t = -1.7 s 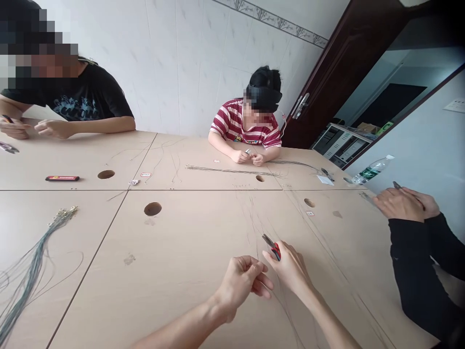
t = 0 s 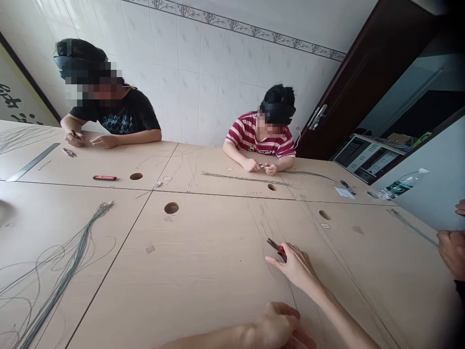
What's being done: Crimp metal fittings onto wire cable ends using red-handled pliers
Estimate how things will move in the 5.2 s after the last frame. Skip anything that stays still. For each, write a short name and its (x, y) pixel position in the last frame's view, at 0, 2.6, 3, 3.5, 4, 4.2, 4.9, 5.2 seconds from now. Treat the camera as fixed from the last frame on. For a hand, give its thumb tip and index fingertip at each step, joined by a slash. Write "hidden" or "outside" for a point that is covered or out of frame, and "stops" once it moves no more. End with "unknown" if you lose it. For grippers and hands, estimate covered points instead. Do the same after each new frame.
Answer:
red-handled pliers: (280, 252) (274, 208) (295, 221) (270, 225) (260, 226) (247, 227) (236, 230) (229, 226)
left hand: (302, 339)/(298, 319) (199, 315)/(208, 314) (65, 235)/(64, 235) (96, 221)/(89, 225) (95, 219)/(91, 220) (91, 217)/(88, 219) unknown
right hand: (269, 256)/(282, 258) (272, 211)/(265, 207) (293, 226)/(287, 220) (271, 229)/(264, 225) (259, 230)/(253, 226) (248, 230)/(241, 226) (238, 234)/(230, 231) (229, 230)/(222, 228)

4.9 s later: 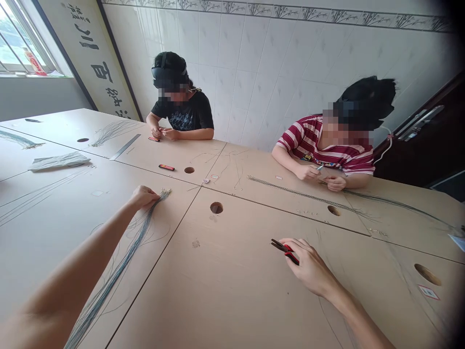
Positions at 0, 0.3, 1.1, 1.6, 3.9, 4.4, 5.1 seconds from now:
red-handled pliers: (287, 250) (279, 242) (155, 203) (157, 212) hidden hidden (287, 214)
thin gray wire cable: hidden hidden (131, 242) (125, 256) hidden outside (265, 286)
right hand: (290, 255)/(279, 249) (280, 248)/(271, 242) (143, 204)/(147, 199) (145, 204)/(148, 209) unknown

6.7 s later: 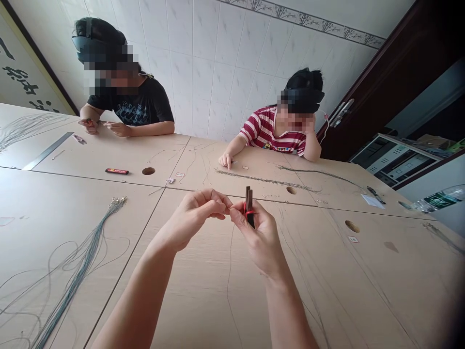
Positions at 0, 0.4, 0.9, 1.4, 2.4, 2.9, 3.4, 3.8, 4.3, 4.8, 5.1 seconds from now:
red-handled pliers: (249, 210) (249, 212) (244, 214) (251, 209) (258, 205) (262, 207) (253, 211) (255, 211) stops
thin gray wire cable: (229, 276) (221, 274) (214, 277) (224, 274) (225, 270) (212, 270) (214, 272) (220, 275) stops
left hand: (225, 207)/(222, 215) (225, 210)/(223, 220) (228, 213)/(224, 223) (227, 204)/(226, 219) (237, 206)/(236, 212) (231, 210)/(229, 219) (234, 216)/(233, 223) (239, 216)/(235, 221) (236, 210)/(237, 214) stops
right hand: (232, 208)/(233, 216) (232, 209)/(231, 214) (226, 216)/(226, 212) (233, 209)/(234, 204) (241, 202)/(241, 199) (244, 206)/(243, 200) (236, 213)/(235, 206) (237, 213)/(237, 205) stops

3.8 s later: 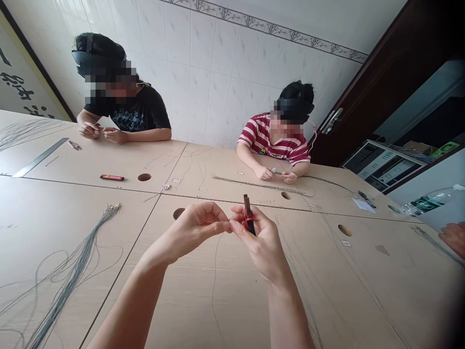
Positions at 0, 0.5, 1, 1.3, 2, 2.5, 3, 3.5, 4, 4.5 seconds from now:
left hand: (233, 222)/(229, 227) (230, 216)/(231, 221) (229, 215)/(230, 218) (230, 216)/(231, 220) (232, 211)/(229, 218) (232, 213)/(229, 219) (231, 215)/(227, 218) (231, 212)/(227, 218) (230, 213)/(227, 217) (227, 214)/(225, 219)
right hand: (231, 220)/(232, 211) (231, 219)/(232, 211) (231, 218)/(233, 210) (232, 217)/(234, 210) (232, 214)/(235, 209) (233, 214)/(235, 210) (232, 214)/(235, 210) (233, 213)/(236, 209) (236, 213)/(237, 208) (231, 217)/(231, 226)

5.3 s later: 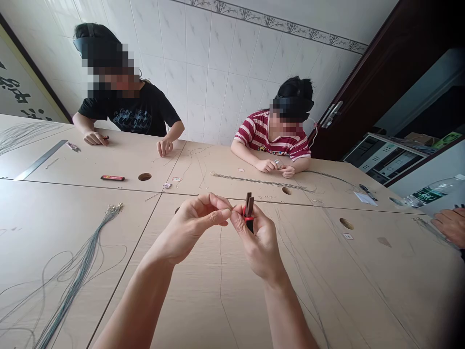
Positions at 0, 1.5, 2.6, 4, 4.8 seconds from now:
thin gray wire cable: (221, 274) (216, 267) (225, 271) (207, 274) (205, 273)
left hand: (231, 210)/(228, 217) (223, 202)/(222, 211) (223, 201)/(223, 210) (226, 212)/(223, 220) (229, 212)/(225, 218)

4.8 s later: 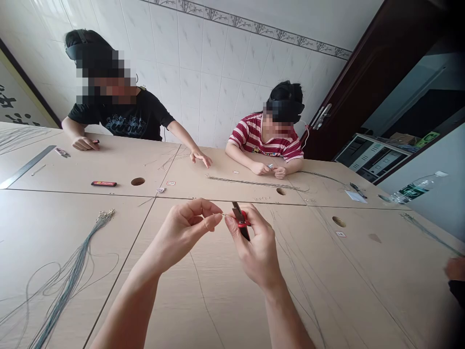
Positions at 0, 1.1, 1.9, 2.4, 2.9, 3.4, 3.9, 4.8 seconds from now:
thin gray wire cable: (198, 278) (190, 288) (187, 286) (188, 285) (191, 286) (190, 287) stops
left hand: (222, 215)/(219, 221) (222, 215)/(216, 229) (216, 215)/(212, 229) (220, 214)/(213, 230) (221, 218)/(218, 229) (220, 219)/(216, 220) (211, 211)/(210, 213) (217, 221)/(209, 233)
right hand: (231, 219)/(229, 222) (228, 221)/(228, 227) (231, 219)/(231, 223) (227, 220)/(232, 232) (227, 220)/(232, 232) (227, 222)/(231, 234) stops

